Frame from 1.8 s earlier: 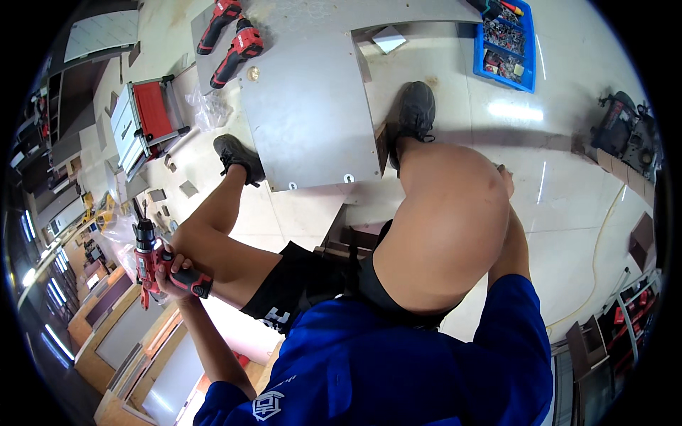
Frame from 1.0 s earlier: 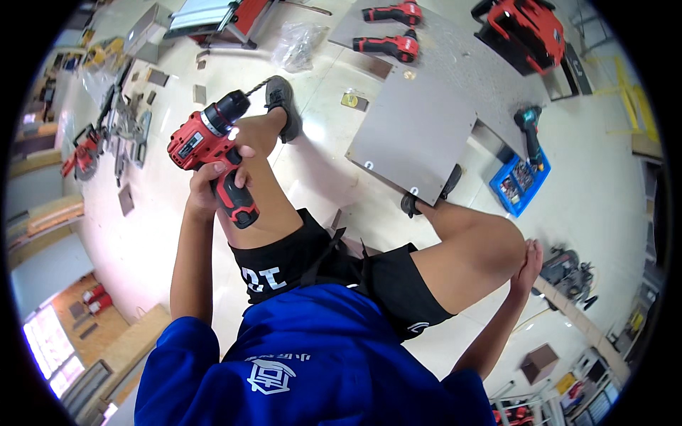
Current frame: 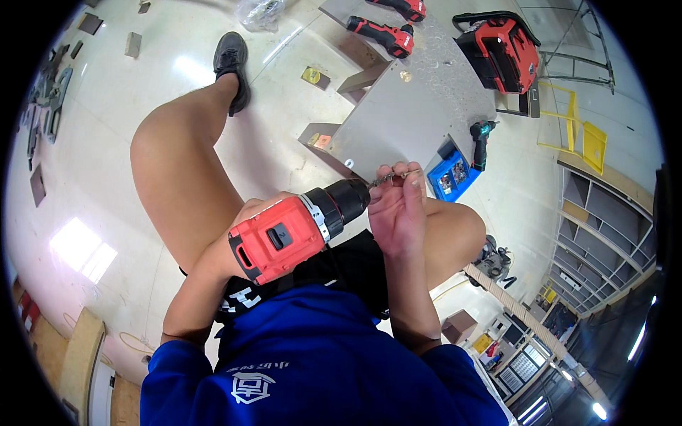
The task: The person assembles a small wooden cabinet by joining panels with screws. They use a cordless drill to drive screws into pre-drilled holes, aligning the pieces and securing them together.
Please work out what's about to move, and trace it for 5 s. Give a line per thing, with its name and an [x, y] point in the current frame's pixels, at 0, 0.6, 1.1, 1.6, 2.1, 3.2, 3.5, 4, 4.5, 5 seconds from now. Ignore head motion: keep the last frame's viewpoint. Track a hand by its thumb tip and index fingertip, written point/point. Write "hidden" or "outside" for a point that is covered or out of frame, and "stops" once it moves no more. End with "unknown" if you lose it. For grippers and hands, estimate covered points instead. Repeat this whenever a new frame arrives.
red and black cordless drill: [293, 231] [304, 230] [317, 208] [345, 184] [347, 188] [363, 171] [379, 166] [390, 161] [395, 165] [397, 166]
left hand: [303, 250]/[305, 225] [302, 265]/[312, 210] [315, 234]/[319, 176] [323, 211]/[324, 169] [331, 203]/[326, 169] [333, 158]/[316, 138] [327, 125]/[339, 115] [343, 140]/[352, 142] stops
right hand: [415, 177]/[409, 165] [395, 170]/[390, 154] [373, 156]/[365, 147] [354, 146]/[342, 149] [349, 152]/[340, 148] [366, 170]/[359, 149] [389, 159]/[368, 144] [409, 158]/[384, 145] [385, 169]/[383, 154] [383, 177]/[379, 160]

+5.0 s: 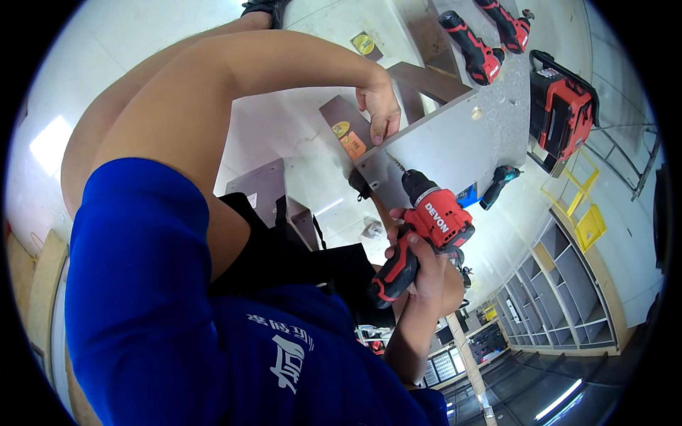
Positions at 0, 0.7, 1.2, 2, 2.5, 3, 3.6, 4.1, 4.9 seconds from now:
red and black cordless drill: [428, 226] [430, 228] [426, 230] [423, 234] [411, 222] [409, 219] [411, 219] [410, 222] [416, 221]
left hand: [375, 146]/[381, 152] [373, 148]/[377, 152] [371, 147]/[377, 151] [368, 143]/[377, 146] [375, 135]/[390, 126] [372, 151]/[375, 143] [374, 150]/[377, 145] [374, 152]/[379, 149] [378, 105]/[386, 106]
right hand: [411, 236]/[411, 204] [411, 239]/[413, 205] [402, 246]/[404, 213] [395, 255]/[402, 220] [394, 247]/[420, 194] [393, 242]/[413, 193] [395, 244]/[415, 195] [390, 244]/[409, 199] [399, 253]/[414, 207]

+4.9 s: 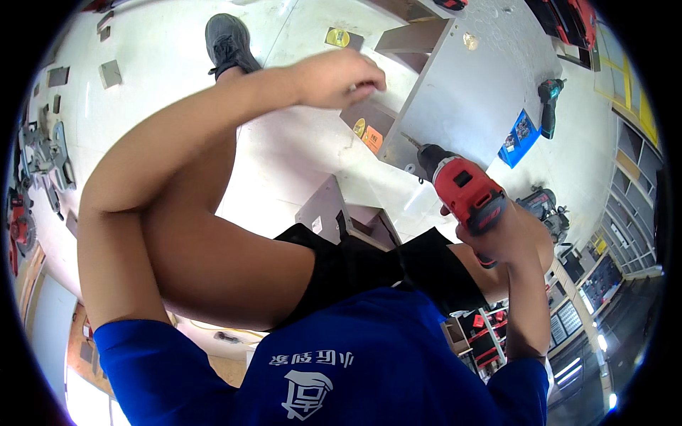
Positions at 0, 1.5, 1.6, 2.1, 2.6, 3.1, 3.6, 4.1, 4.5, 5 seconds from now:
red and black cordless drill: [465, 192] [483, 204] [481, 206] [478, 203] [480, 201] [476, 201] [467, 203] [480, 195] [491, 196] [481, 193]
left hand: [370, 91]/[379, 88] [389, 144]/[433, 116] stops
right hand: [458, 234]/[458, 177] [467, 239]/[466, 180] [465, 241]/[463, 178] [459, 239]/[461, 173] [458, 237]/[462, 171] [460, 238]/[459, 163] [465, 231]/[453, 155] [474, 232]/[459, 166] [488, 231]/[474, 213] [477, 228]/[460, 209]

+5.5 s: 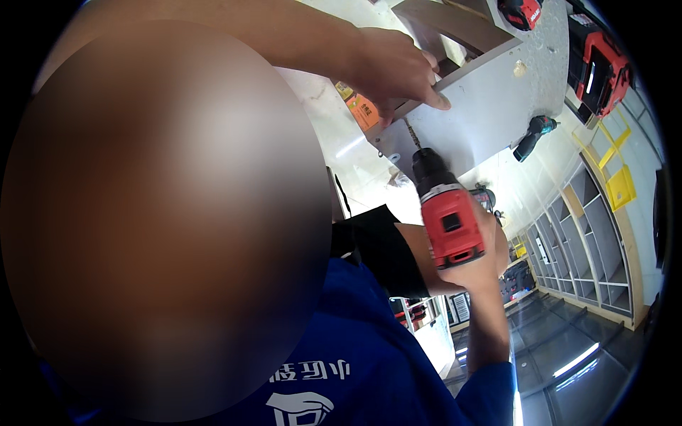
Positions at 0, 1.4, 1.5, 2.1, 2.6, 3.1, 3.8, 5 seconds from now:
red and black cordless drill: [448, 216] [464, 201] [458, 200] [449, 200] [468, 189] [464, 193] [453, 195] [446, 196]
left hand: [383, 118]/[443, 107] [394, 118]/[450, 104] [393, 119]/[449, 103] [395, 114]/[453, 106] [392, 112]/[452, 103] [394, 112]/[454, 104] [394, 117]/[455, 107] [373, 39]/[427, 10]
right hand: [434, 238]/[445, 184] [437, 235]/[441, 209] [439, 232]/[445, 206] [428, 227]/[437, 191] [450, 226]/[452, 196] [447, 229]/[444, 200] [446, 223]/[450, 190] [417, 213]/[426, 186]

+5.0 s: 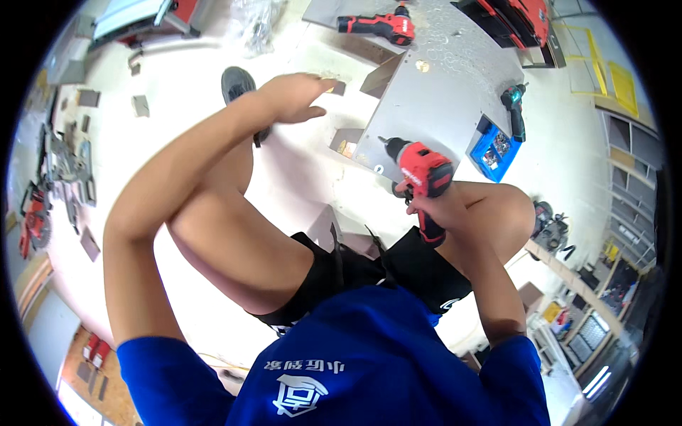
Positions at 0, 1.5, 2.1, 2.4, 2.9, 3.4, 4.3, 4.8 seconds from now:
red and black cordless drill: [423, 179] [569, 238] [579, 241] [580, 220] [577, 216] [560, 226] [485, 92] [493, 86]
small grey-brown wooden cabinet: [418, 117] [418, 117] [418, 117] [418, 117] [418, 117] [418, 117] [418, 117] [397, 124]
left hand: [319, 111]/[336, 81] [290, 110]/[288, 89] [406, 180]/[416, 151] [419, 165]/[429, 137] [416, 126]/[421, 95] [363, 114]/[371, 78] [282, 288]/[223, 252] [352, 179]/[343, 177]
right hand: [410, 203]/[404, 180] [540, 199]/[539, 194] [551, 215]/[549, 198] [552, 205]/[551, 187] [556, 209]/[553, 186] [534, 195]/[536, 191] [476, 95]/[475, 74] [454, 94]/[451, 83]

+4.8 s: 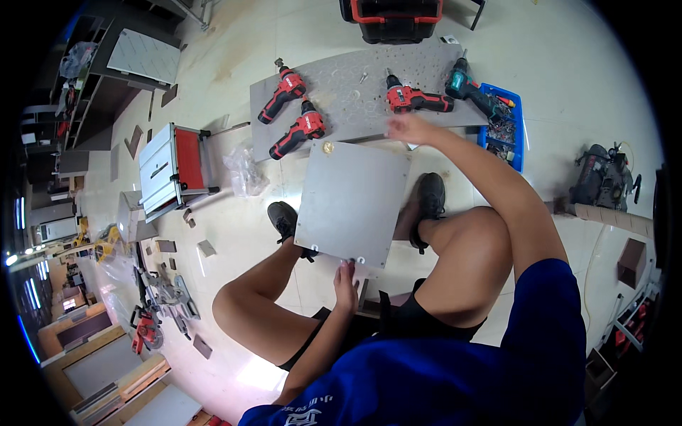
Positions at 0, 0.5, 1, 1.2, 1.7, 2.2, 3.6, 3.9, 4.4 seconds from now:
small grey-brown wooden cabinet: [352, 202] [348, 219] [371, 229] [374, 225] [371, 221] [345, 242] [374, 220] stops
left hand: [343, 262]/[346, 260] [299, 243]/[308, 237] [314, 212]/[316, 214] [322, 208]/[324, 209] [314, 209]/[321, 212] [243, 232]/[239, 225] [339, 203]/[323, 187] [365, 188]/[365, 170] [364, 189]/[365, 165]
right hand: [388, 137]/[384, 126] [385, 181]/[384, 180] [391, 179]/[394, 182] [392, 174]/[397, 178] [394, 176]/[402, 175] [473, 175]/[470, 170] [399, 179]/[404, 185] [398, 181]/[405, 191] [404, 179]/[410, 186]

